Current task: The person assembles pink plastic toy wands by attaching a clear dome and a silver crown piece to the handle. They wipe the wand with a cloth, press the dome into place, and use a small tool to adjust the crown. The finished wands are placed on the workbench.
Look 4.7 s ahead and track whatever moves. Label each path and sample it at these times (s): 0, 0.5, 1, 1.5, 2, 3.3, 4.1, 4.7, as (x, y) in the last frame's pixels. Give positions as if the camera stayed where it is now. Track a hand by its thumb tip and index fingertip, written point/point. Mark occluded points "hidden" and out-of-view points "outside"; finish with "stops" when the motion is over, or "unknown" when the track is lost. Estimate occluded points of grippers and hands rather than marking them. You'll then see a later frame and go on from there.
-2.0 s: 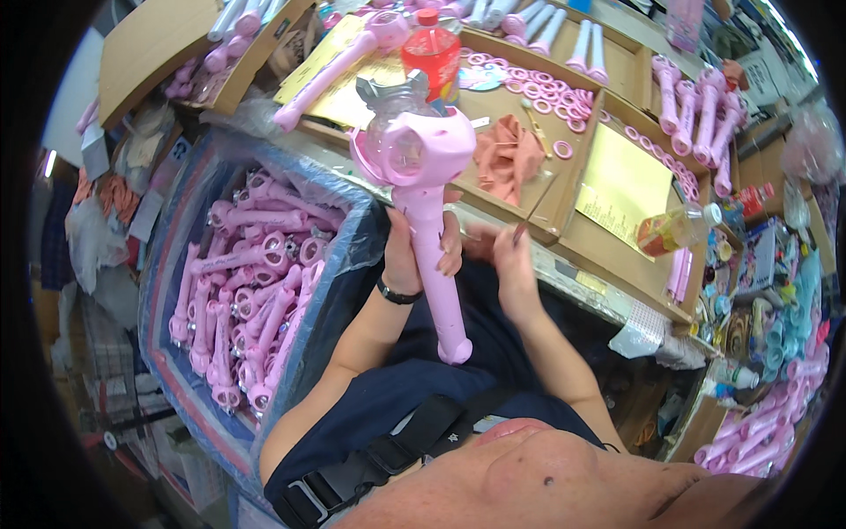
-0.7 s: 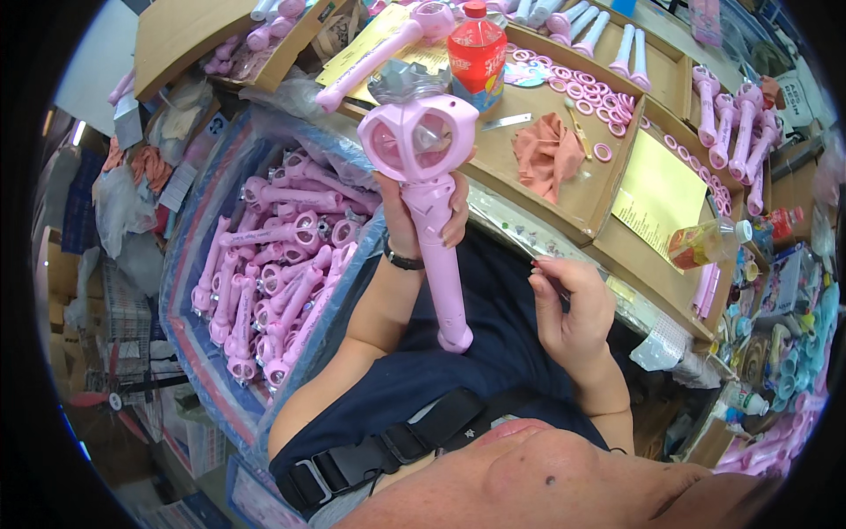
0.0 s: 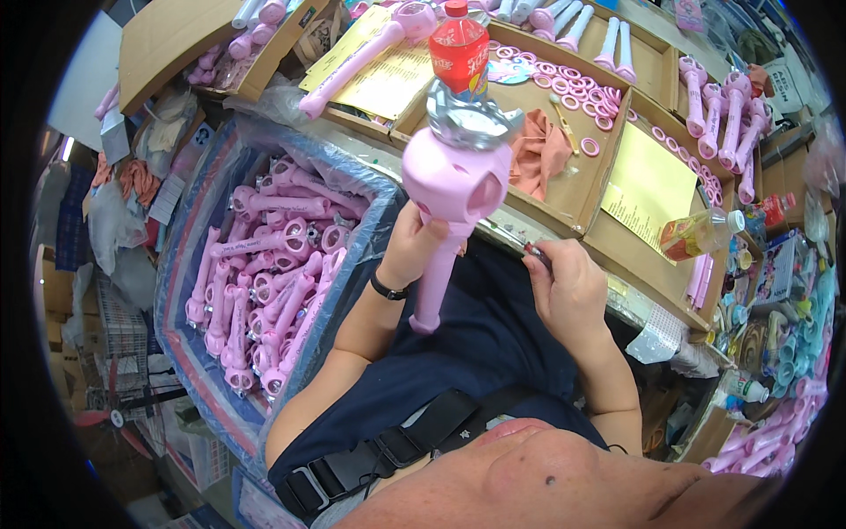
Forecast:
pink toy wand with silver crown: (451, 218) (491, 234) (444, 228) (409, 233) (410, 221) (467, 219) (448, 197) (447, 208)
thin metal pick tool: (518, 242) (531, 271) (531, 263) (502, 263) (511, 259) (519, 255) (516, 309) (514, 287)
left hand: (433, 227)/(461, 199) (482, 279)/(474, 212) (437, 238)/(456, 200) (424, 258)/(422, 216) (425, 239)/(430, 200) (471, 248)/(425, 180) (426, 205)/(468, 181) (457, 220)/(470, 206)
right hand: (526, 260)/(541, 250) (539, 273)/(533, 285) (558, 287)/(539, 275) (526, 298)/(512, 284) (519, 292)/(508, 275) (529, 251)/(519, 262) (462, 317)/(491, 303) (495, 298)/(501, 292)

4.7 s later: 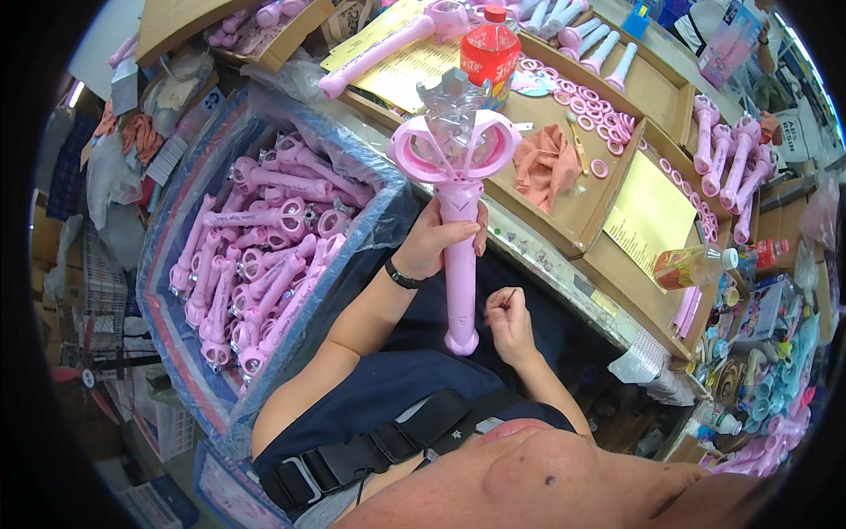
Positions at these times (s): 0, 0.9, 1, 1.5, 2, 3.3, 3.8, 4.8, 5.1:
pink toy wand with silver crown: (459, 208) (455, 208) (453, 204) (459, 209) (467, 218) (438, 195) (457, 201) (462, 205) (452, 207)
thin metal pick tool: (510, 295) (520, 256) (524, 258) (507, 263) (510, 268) hidden (489, 326) (495, 330) hidden
left hand: (469, 221)/(481, 209) (437, 213)/(458, 192) (449, 222)/(453, 193) (464, 245)/(449, 198) (467, 245)/(459, 209) (387, 177)/(454, 175) (469, 222)/(474, 196) (468, 217)/(480, 188) (416, 189)/(470, 167)
right hand: (490, 303)/(496, 298) (521, 274)/(532, 256) (522, 274)/(523, 258) (517, 279)/(523, 269) (516, 284)/(525, 272) (444, 318)/(476, 301) (451, 323)/(480, 311) (453, 331)/(480, 320) (455, 332)/(481, 321)

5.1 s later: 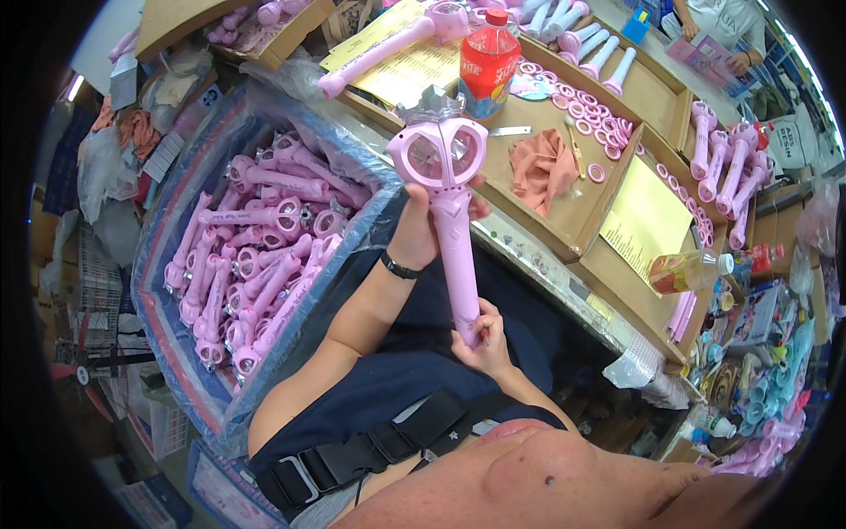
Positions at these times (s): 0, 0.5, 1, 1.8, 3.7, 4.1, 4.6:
pink toy wand with silver crown: (449, 209) (454, 210) (448, 210) (457, 218) (439, 222) (393, 223) (401, 203)
thin metal pick tool: hidden hidden hidden (526, 323) (534, 258) (495, 275) (454, 282)
left hand: (415, 190)/(468, 169) (444, 212)/(469, 196) (384, 165)/(409, 139) (385, 178)/(408, 144) (423, 193)/(445, 184) (390, 224)/(414, 200) (416, 211)/(420, 176)
right hand: (450, 334)/(477, 323) (452, 335)/(478, 323) (462, 332)/(491, 322) (466, 343)/(493, 335) (540, 277)/(547, 269) (518, 302)/(514, 287) (454, 329)/(468, 292)

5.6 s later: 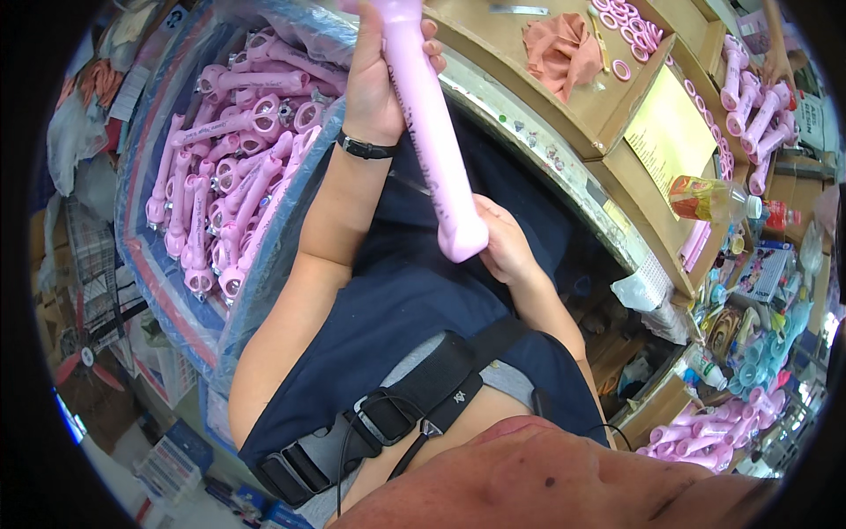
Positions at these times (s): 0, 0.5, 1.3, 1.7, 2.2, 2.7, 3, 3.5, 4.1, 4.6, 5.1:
pink toy wand with silver crown: (420, 99) (417, 92) (420, 88) (414, 90) (411, 86) (485, 105) (516, 113) (528, 102) (529, 102) (529, 101) (528, 81)
thin metal pick tool: (418, 188) (414, 183) (427, 164) (481, 135) (549, 104) (608, 81) hidden hidden hidden hidden (568, 122)
small metal blade: hidden hidden hidden hidden hidden hidden (595, 193) (553, 230) (517, 230) (504, 233) (603, 199)
left hand: (364, 12)/(424, 7) (413, 41)/(421, 31) (337, 0)/outside (324, 13)/(383, 11) (322, 15)/(390, 6) (453, 121)/(508, 119) (489, 183)/(498, 163) (519, 108)/(532, 120) (526, 106)/(534, 122) (526, 108)/(533, 122) (518, 136)/(522, 123)
right hand: (473, 194)/(448, 195) (480, 212)/(450, 200) (522, 179)/(469, 185) (529, 179)/(478, 171) (467, 229)/(477, 179) (588, 118)/(610, 98) (584, 209)/(597, 198) (570, 240)/(574, 231) (524, 237)/(529, 223) (524, 237)/(527, 224) (614, 214)/(622, 206)

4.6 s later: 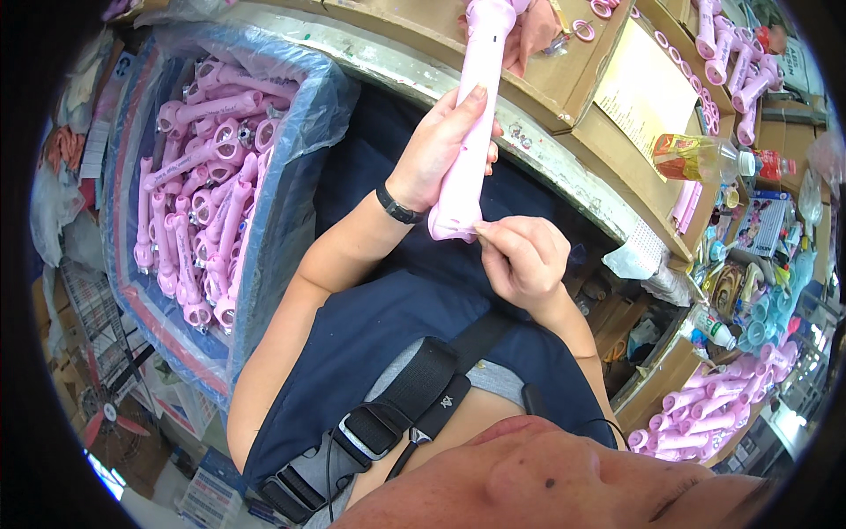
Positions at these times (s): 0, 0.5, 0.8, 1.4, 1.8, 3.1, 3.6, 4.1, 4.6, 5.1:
pink toy wand with silver crown: (478, 82) (478, 59) (472, 78) (463, 85) (460, 86) stops
small metal blade: (471, 230) (580, 171) stops
left hand: (476, 91)/(488, 103) (475, 120)/(479, 105) (468, 156)/(461, 129) (471, 158)/(463, 145) (474, 156)/(468, 143) stops
right hand: (495, 229)/(494, 217) (594, 186)/(602, 175) (613, 93)/(622, 85) (619, 101)/(621, 84) (618, 101)/(620, 86) (614, 105)/(619, 93) (610, 103)/(618, 91) (614, 100)/(626, 87) stops

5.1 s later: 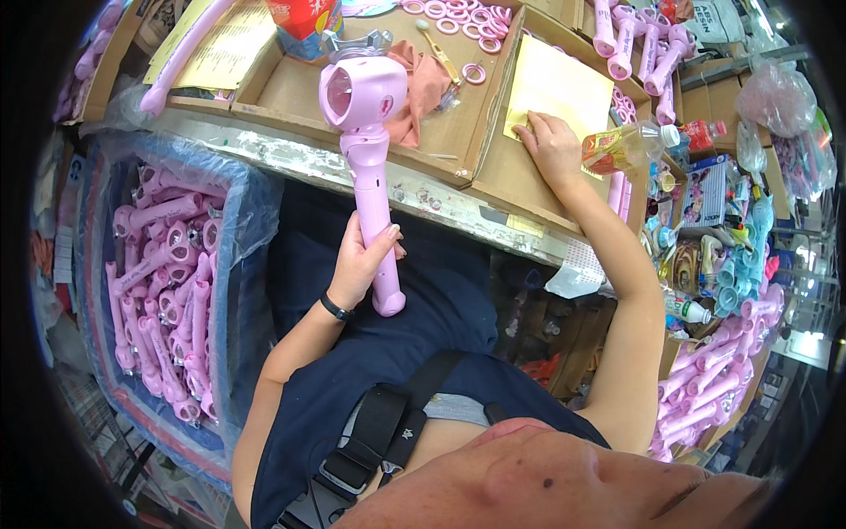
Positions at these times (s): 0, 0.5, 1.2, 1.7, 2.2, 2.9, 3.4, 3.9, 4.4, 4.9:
right hand: (518, 129)/(533, 116) (518, 128)/(531, 105) (518, 128)/(526, 110) (526, 134)/(540, 110) (529, 139)/(545, 115) (535, 134)/(539, 123) (532, 136)/(537, 128) (554, 132)/(540, 140) (538, 120)/(541, 126) (535, 103)/(536, 118)

